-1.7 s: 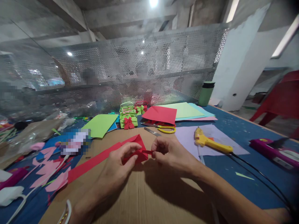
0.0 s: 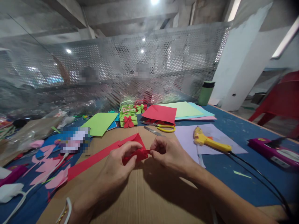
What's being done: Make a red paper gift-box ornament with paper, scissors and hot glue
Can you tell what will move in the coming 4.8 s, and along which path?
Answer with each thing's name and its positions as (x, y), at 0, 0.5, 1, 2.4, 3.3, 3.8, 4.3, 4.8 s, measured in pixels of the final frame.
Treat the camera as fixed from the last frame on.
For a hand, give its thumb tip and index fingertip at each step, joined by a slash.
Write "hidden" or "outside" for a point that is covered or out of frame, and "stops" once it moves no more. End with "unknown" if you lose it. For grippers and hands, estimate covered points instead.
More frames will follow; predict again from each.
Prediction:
right hand: (154, 154)/(152, 153) (155, 154)/(153, 154) (154, 155)/(152, 156) (152, 156)/(149, 160) stops

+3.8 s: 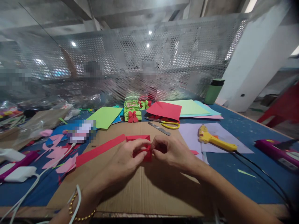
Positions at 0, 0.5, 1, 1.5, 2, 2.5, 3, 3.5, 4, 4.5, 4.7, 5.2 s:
red folded paper box: (142, 146) (141, 146) (142, 146) (141, 146) (122, 130) (125, 130) (129, 132) (131, 137) (143, 140) (146, 133) (146, 134) (138, 132)
narrow red paper strip: (150, 149) (150, 149) (149, 148) (149, 148) (147, 135) (128, 141) (120, 157) (110, 175) (142, 131) (146, 129) (107, 155) (105, 154)
left hand: (145, 152)/(153, 145) (146, 152)/(153, 144) (144, 151)/(152, 141) (144, 150)/(153, 140) (132, 137)/(138, 127) (125, 130)/(128, 120) (129, 130)/(131, 122) (131, 132)/(132, 124) (144, 133)/(151, 120) (144, 136)/(150, 118) (144, 138)/(147, 116) (145, 142)/(149, 117)
right hand: (156, 151)/(155, 154) (155, 151)/(155, 154) (155, 151)/(155, 154) (155, 151)/(154, 154) (160, 135)/(161, 140) (138, 152)/(134, 160) (132, 151)/(130, 156) (143, 138)/(141, 143) (146, 134)/(146, 135) (150, 134)/(149, 135) (151, 134)/(149, 135) (153, 141)/(151, 144)

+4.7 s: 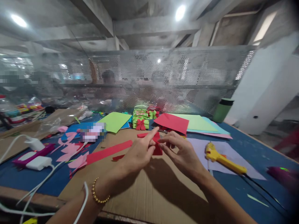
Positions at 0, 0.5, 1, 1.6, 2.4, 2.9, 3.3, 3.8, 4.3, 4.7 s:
red folded paper box: (156, 143) (147, 140) (152, 141) (149, 145) (152, 151) (164, 141) (166, 135) (172, 132) (150, 141) (138, 146)
narrow red paper strip: (119, 157) (117, 156) (116, 151) (148, 140) (152, 142) (164, 118) (166, 115) (167, 110) (155, 113) (147, 117)
left hand: (153, 147)/(158, 126) (154, 150)/(159, 127) (149, 149)/(154, 148) (140, 145)/(141, 147) (147, 148)/(146, 154) (151, 136)/(152, 131) (168, 148)/(166, 142) (162, 138)/(159, 135) (146, 129)/(149, 132) (144, 133)/(143, 136)
right hand: (161, 144)/(158, 144) (161, 150)/(159, 153) (167, 153)/(164, 154) (167, 152)/(165, 154) (153, 153)/(152, 158) (169, 137)/(168, 142) (167, 140)/(166, 144) (160, 153)/(155, 153) (150, 188)/(135, 167) (227, 121)/(219, 121)

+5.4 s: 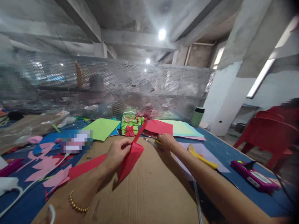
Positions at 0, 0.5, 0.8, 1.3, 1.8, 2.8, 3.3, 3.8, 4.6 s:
red folded paper box: (130, 160) (131, 163) (129, 161) (130, 160) (134, 169) (134, 169) (134, 169) (135, 169) (132, 166)
narrow red paper strip: (140, 132) (141, 132) (140, 128) (138, 129) (147, 137) (147, 137) (147, 137) (147, 137) (159, 154)
scissors with yellow and red handles: (157, 141) (165, 138) (166, 151) (168, 156) (168, 161) (167, 162) (167, 162) (167, 161) (163, 158)
left hand: (133, 146)/(134, 149) (137, 146)/(136, 150) (135, 145)/(134, 148) (135, 144)/(133, 147) (139, 151)/(139, 156) (139, 151)/(140, 156) (138, 151)/(137, 157) (140, 152)/(138, 156) (139, 150)/(137, 154)
right hand: (156, 141)/(156, 136) (162, 140)/(160, 134) (167, 159)/(161, 151) (167, 165)/(162, 160) (165, 172)/(160, 162) (162, 172)/(162, 165) (162, 172)/(160, 165) (163, 171)/(161, 166) (157, 160)/(159, 159)

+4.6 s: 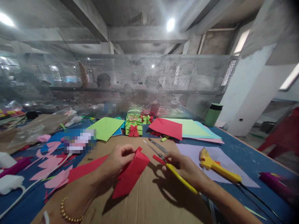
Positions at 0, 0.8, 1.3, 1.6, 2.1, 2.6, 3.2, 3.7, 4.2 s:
red folded paper box: (132, 173) (138, 177) (139, 185) (139, 186) (139, 190) (139, 189) (139, 186) (139, 182) (137, 181)
scissors with yellow and red handles: (169, 165) (166, 149) stops
yellow hot glue gun: (216, 167) (216, 167) (216, 167) (216, 167) (216, 167) (216, 167) (212, 165) (207, 161) (200, 170)
left hand: (140, 155)/(138, 159) (140, 160)/(143, 166) (141, 166)/(143, 174) (141, 166)/(141, 173) (141, 169)/(142, 177) (141, 168)/(141, 177) (142, 166)/(141, 175) (141, 164)/(140, 172) (142, 163)/(140, 172)
right hand: (161, 166)/(164, 166) (154, 156)/(152, 157) (157, 171)/(148, 172) (155, 172)/(150, 175) (155, 173)/(152, 177) (153, 174)/(152, 179) (216, 160)/(217, 166) (214, 168)/(215, 172) (213, 169)/(208, 173)

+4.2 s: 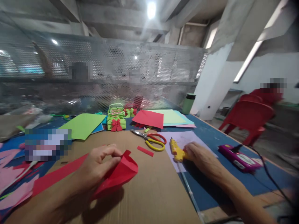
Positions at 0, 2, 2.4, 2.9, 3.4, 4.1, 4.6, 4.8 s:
red folded paper box: (118, 174) (120, 172) (119, 173) (119, 173) (119, 172) (122, 185) stops
yellow hot glue gun: (178, 152) (157, 172) (154, 172) (177, 154) (191, 144) (185, 150) stops
left hand: (122, 156)/(121, 165) (121, 156)/(122, 162) (121, 156)/(122, 162) (121, 156)/(123, 162) (121, 156)/(123, 161) (124, 165)/(126, 171) stops
right hand: (188, 150)/(185, 153) (161, 174)/(157, 178) (156, 175)/(157, 182) unknown

